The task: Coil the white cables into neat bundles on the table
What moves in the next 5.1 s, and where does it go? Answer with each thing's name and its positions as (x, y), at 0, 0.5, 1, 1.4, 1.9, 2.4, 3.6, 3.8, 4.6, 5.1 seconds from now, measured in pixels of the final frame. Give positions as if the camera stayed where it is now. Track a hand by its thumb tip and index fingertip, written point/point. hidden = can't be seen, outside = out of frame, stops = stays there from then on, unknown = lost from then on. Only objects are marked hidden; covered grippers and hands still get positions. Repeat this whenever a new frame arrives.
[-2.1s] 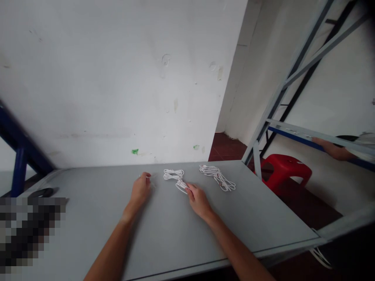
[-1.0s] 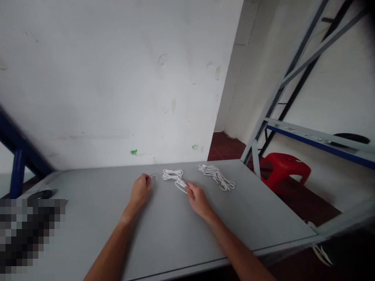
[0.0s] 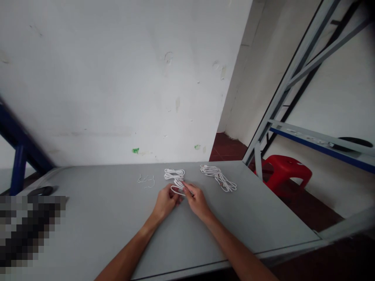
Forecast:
white cable: (180, 188) (181, 188) (181, 191) (183, 192) (184, 193) (183, 195) (186, 198) stops
left hand: (181, 193)/(179, 193) (181, 196)/(181, 195) (179, 201)/(186, 199) (182, 200)/(185, 200) (182, 200)/(181, 198) (182, 199)/(180, 200) (183, 200)/(189, 197) (184, 200)/(189, 199) (184, 200)/(187, 200) (183, 197)/(184, 200)
right hand: (184, 188)/(180, 182) (185, 187)/(181, 188) (184, 187)/(182, 195) (184, 191)/(181, 195) (185, 196)/(181, 191) (186, 191)/(183, 192) (189, 193)/(187, 195) (190, 194)/(188, 196) (192, 193)/(189, 193) (191, 190)/(189, 191)

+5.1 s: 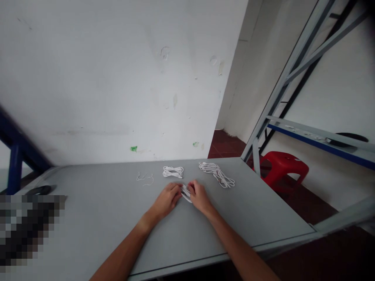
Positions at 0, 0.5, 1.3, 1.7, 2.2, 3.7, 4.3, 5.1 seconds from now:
white cable: (185, 193) (183, 192) (184, 190) (183, 189) stops
right hand: (190, 187)/(187, 188) (184, 187)/(184, 190) (182, 194)/(179, 188) (183, 190)/(179, 188) (183, 189)/(176, 186) (186, 191)/(182, 189) (184, 192)/(178, 187) (184, 192)/(182, 186)

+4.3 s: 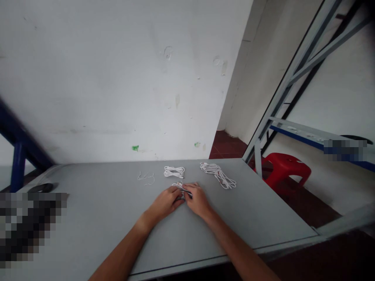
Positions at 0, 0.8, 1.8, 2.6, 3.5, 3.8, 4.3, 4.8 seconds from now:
left hand: (183, 199)/(183, 200) (182, 195)/(183, 197) (181, 192)/(182, 197) (179, 192)/(180, 198) (180, 191)/(178, 199) (180, 190)/(178, 197) (180, 190)/(180, 192) (177, 195)/(181, 194)
right hand: (186, 192)/(180, 187) (186, 192)/(184, 187) (186, 194)/(180, 194) (187, 193)/(184, 197) (185, 196)/(179, 196) (185, 193)/(180, 191) stops

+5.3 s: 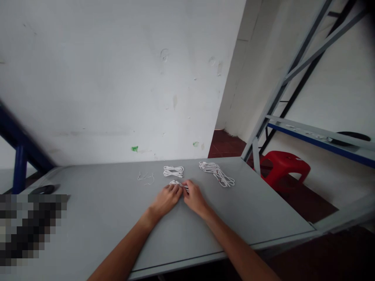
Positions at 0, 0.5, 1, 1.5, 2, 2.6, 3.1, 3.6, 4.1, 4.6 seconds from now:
white cable: (179, 185) (179, 184) (179, 184) (178, 184) (179, 182) (178, 182) (182, 185) (177, 182) (175, 173) (173, 174)
left hand: (177, 195)/(181, 193) (179, 186)/(178, 195) (177, 193)/(181, 193) (179, 185)/(178, 194) (177, 192)/(180, 190) (179, 185)/(177, 191) (180, 190)/(182, 186) (176, 182)/(178, 181) (176, 179)/(173, 171) (177, 204)/(174, 187)
right hand: (184, 188)/(181, 187) (182, 187)/(181, 185) (182, 188)/(183, 190) (182, 186)/(181, 187) (182, 185)/(182, 186) (182, 186)/(181, 186) (182, 187)/(181, 187) (189, 180)/(187, 181) (189, 182)/(188, 182) (181, 204)/(183, 185)

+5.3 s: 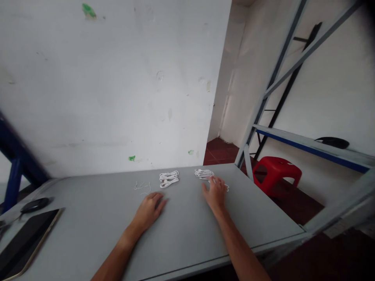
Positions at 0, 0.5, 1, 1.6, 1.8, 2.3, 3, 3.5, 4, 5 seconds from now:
white cable: (219, 183) (204, 182) (176, 199) (173, 196) (171, 197) (170, 199) (170, 200) (170, 200) (168, 198) (169, 196)
left hand: (166, 201)/(166, 199) (166, 199)/(167, 204) (175, 201)/(174, 196) (165, 193)/(163, 193) (164, 192)/(161, 192) (158, 193)/(156, 197) (154, 210)/(149, 201) (153, 220)/(150, 202) (154, 197)/(154, 201) (151, 182)/(152, 186)
right hand: (204, 186)/(206, 179) (203, 183)/(203, 184) (177, 201)/(176, 195) (185, 192)/(187, 192) (181, 199)/(182, 198) (180, 207)/(183, 207) (189, 203)/(189, 193) (188, 209)/(189, 193) (174, 207)/(172, 203) (177, 202)/(179, 204)

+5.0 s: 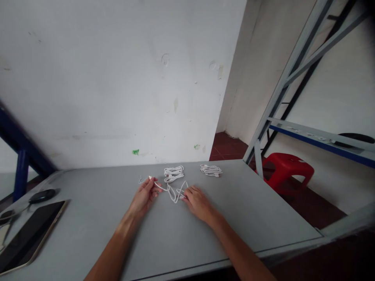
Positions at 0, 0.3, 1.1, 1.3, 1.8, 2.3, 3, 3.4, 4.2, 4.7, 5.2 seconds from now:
left hand: (155, 178)/(157, 181) (155, 178)/(156, 181) (137, 179)/(139, 179) (135, 178)/(137, 179) (141, 176)/(144, 177) (174, 195)/(177, 194) (176, 196)/(180, 198) (175, 193)/(176, 202) (140, 177)/(142, 183) (167, 196)/(158, 197) unknown
right hand: (183, 199)/(184, 200) (186, 199)/(185, 199) (190, 196)/(185, 188) (194, 192)/(190, 193) (198, 185)/(196, 183) (187, 192)/(189, 197) (187, 194)/(184, 194) (186, 193)/(186, 199) (213, 175)/(210, 183) unknown

